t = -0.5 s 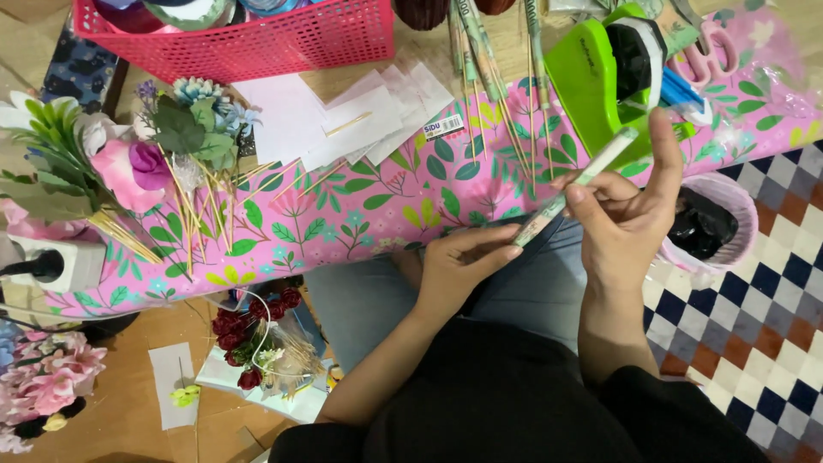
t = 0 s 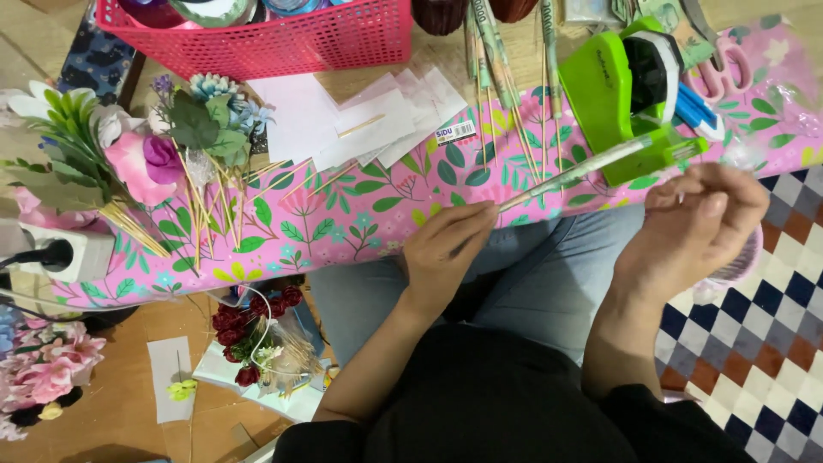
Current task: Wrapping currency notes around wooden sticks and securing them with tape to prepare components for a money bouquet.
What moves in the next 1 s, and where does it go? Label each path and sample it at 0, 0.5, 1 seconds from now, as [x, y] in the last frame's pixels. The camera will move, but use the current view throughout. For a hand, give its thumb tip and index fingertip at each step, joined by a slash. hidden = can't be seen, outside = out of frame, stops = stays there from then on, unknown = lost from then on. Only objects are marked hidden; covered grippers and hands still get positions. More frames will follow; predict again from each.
rolled green banknote on wooden stick: [585, 167] [618, 195] [614, 199]
left hand: [494, 227]/[495, 212] [524, 220]/[534, 219] [525, 231]/[533, 228]
right hand: [705, 191]/[717, 174] [548, 245]/[552, 245] [549, 228]/[554, 228]

